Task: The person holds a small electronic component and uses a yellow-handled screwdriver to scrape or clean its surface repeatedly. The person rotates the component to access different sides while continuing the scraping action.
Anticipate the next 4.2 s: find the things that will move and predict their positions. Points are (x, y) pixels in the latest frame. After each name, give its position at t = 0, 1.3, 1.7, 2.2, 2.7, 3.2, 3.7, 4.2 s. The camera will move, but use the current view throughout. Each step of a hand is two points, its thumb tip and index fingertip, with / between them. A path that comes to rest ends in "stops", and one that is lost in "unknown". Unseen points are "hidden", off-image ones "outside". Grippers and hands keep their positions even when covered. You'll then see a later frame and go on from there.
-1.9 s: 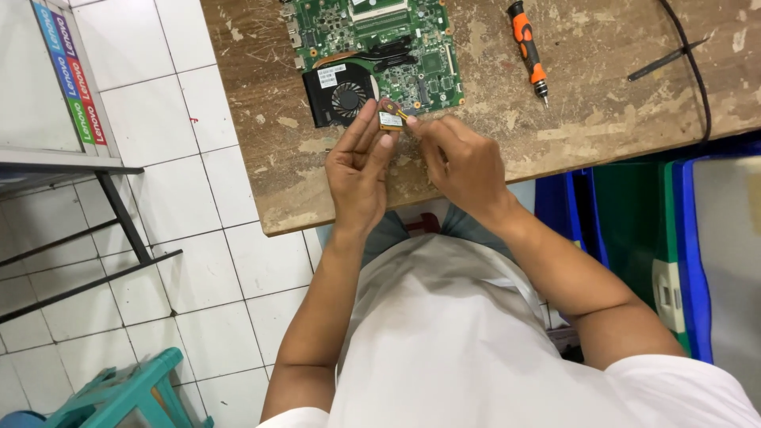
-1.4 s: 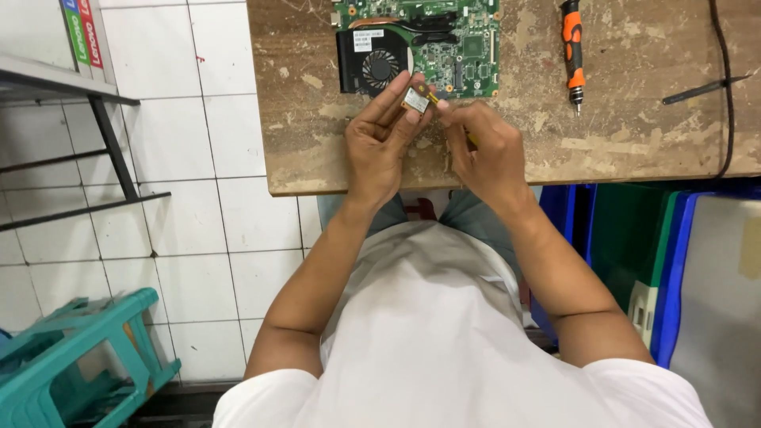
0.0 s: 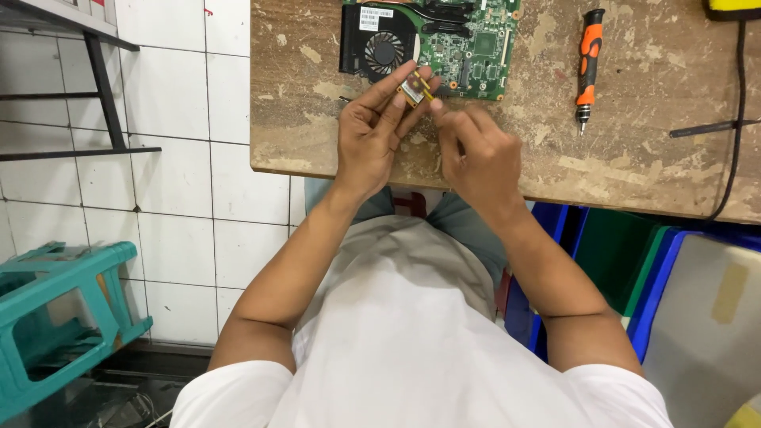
small wireless card with white label: (411, 92) (409, 85) (409, 86) (410, 83) (408, 83) (397, 84) stops
small yellow-handled brush tool: (429, 96) (420, 106) (426, 103) (416, 106) (431, 86) (421, 86) (413, 92) (419, 86)
left hand: (406, 99)/(412, 63) (387, 106)/(408, 63) (383, 98)/(406, 62) (381, 97)/(404, 60) (380, 97)/(405, 59) (382, 89)/(402, 58) (387, 92)/(401, 58) (388, 97)/(397, 60)
right hand: (442, 116)/(440, 123) (440, 125)/(427, 119) (446, 121)/(433, 119) (435, 126)/(422, 114) (440, 107)/(441, 118) (438, 107)/(428, 104) (431, 117)/(425, 118) (431, 109)/(428, 114)

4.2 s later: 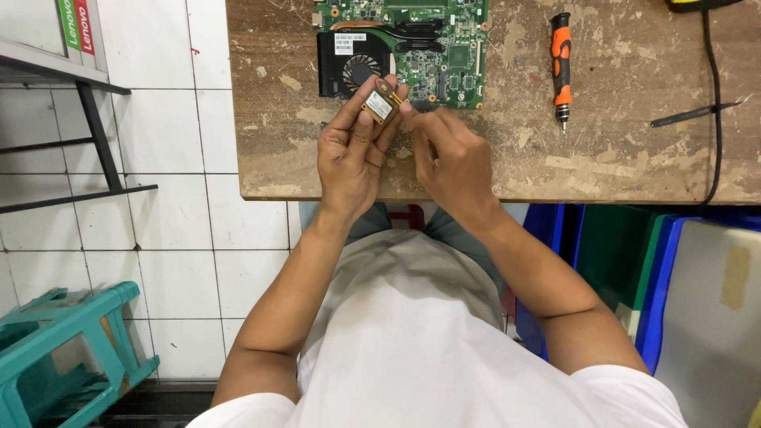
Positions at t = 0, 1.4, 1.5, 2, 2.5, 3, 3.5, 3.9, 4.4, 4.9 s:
small yellow-handled brush tool: (398, 102) (399, 103) (389, 115) (403, 108) (397, 115) (393, 125) (402, 112) (400, 118) (396, 117) (404, 107)
right hand: (412, 123)/(410, 128) (411, 125)/(412, 132) (401, 135)/(404, 141) (419, 129)/(410, 125) (413, 134)/(407, 142) (408, 142)/(404, 148) (417, 134)/(412, 138) (415, 138)/(410, 142) (410, 138)/(403, 145) (416, 130)/(411, 136)

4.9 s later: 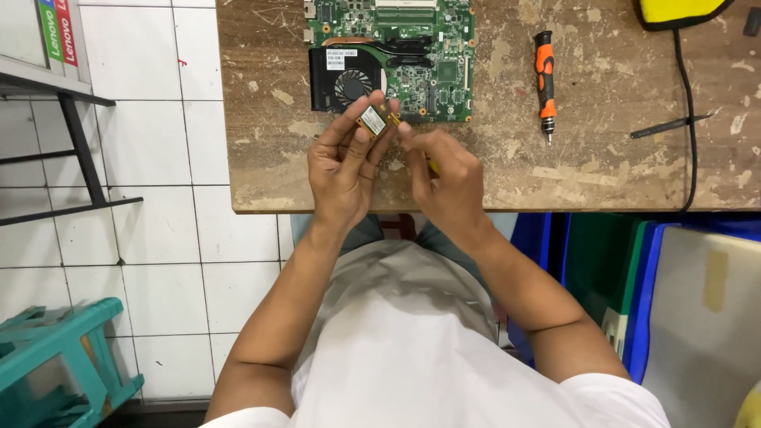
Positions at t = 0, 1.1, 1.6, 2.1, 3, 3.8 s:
small yellow-handled brush tool: (397, 121) (390, 134) (393, 138) (393, 150) (403, 124) (402, 129)
right hand: (409, 144)/(404, 149) (403, 153)/(399, 161) (406, 157)/(404, 167) (407, 164)/(406, 177) (414, 141)/(408, 152) (414, 147)/(410, 161)

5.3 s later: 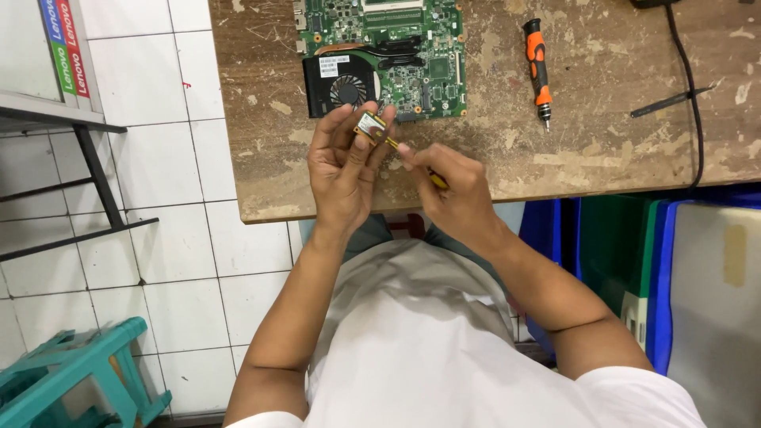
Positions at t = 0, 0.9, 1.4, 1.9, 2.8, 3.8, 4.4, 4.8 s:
small yellow-handled brush tool: (394, 144) (396, 156) (405, 141) (409, 128) (419, 116) stops
left hand: (363, 140)/(349, 108) (363, 138)/(350, 116) (366, 140)/(353, 116) (363, 136)/(351, 110) (376, 133)/(358, 104) (355, 125)/(374, 107) (394, 139)/(375, 97) (388, 132)/(375, 99)
right hand: (407, 158)/(405, 169) (407, 166)/(408, 177) (417, 152)/(415, 159) (415, 141)/(416, 140) (422, 137)/(420, 123) (421, 135)/(417, 122) (419, 138)/(420, 127) (425, 135)/(420, 130)

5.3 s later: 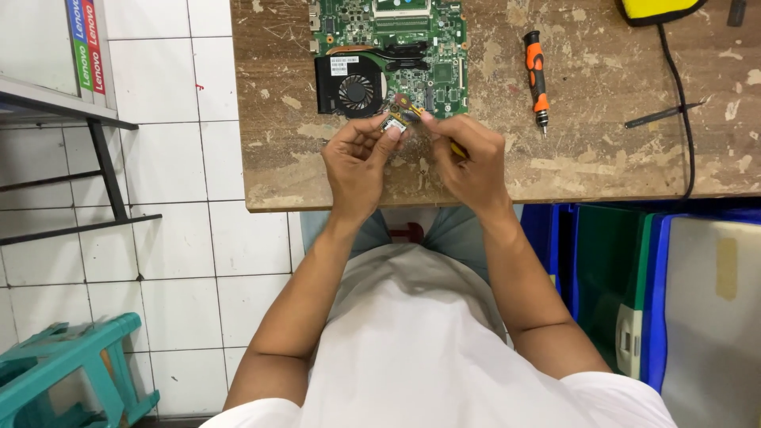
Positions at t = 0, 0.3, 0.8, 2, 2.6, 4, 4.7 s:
small yellow-handled brush tool: (419, 113) (417, 114) (413, 123) (417, 116) (418, 111) (441, 121) (446, 124)
left hand: (398, 128)/(390, 112) (396, 127)/(388, 112) (397, 127)/(390, 111) (384, 126)/(380, 111) (385, 125)/(375, 109) (399, 132)/(396, 112) (390, 129)/(386, 113)
right hand: (436, 128)/(423, 129) (432, 130)/(421, 133) (428, 134)/(420, 142) (434, 132)/(428, 142) (435, 127)/(427, 136) (452, 131)/(443, 128) (455, 133)/(446, 130)

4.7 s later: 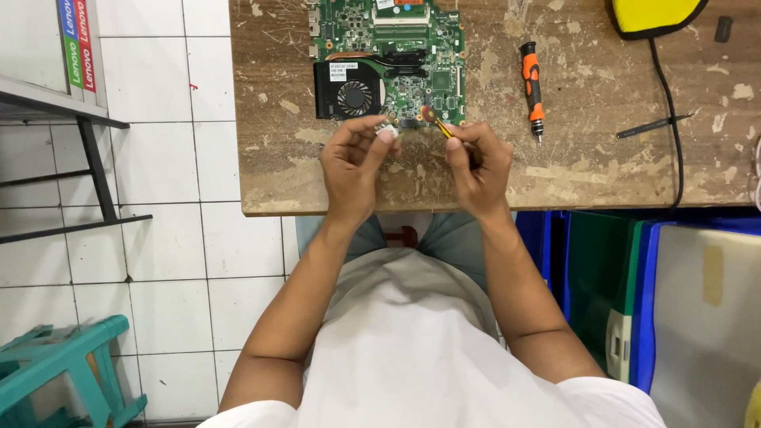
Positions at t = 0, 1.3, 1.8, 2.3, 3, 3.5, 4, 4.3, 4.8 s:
small yellow-handled brush tool: (445, 130) (426, 142) (423, 134) (418, 142) (431, 139) (420, 146) (411, 144) (420, 149) (426, 144)
left hand: (389, 134)/(386, 118) (378, 134)/(366, 120) (381, 132)/(370, 118) (381, 132)/(372, 118) (389, 135)/(375, 121) (376, 133)/(363, 133) (372, 127)/(367, 114) (368, 130)/(360, 117) (375, 134)/(366, 120)
right hand: (454, 139)/(445, 136) (433, 147)/(431, 149) (430, 141)/(427, 143) (421, 144)/(420, 146) (436, 143)/(433, 143) (424, 149)/(425, 150) (419, 147)/(419, 150) (423, 155)/(423, 156) (432, 149)/(430, 150)

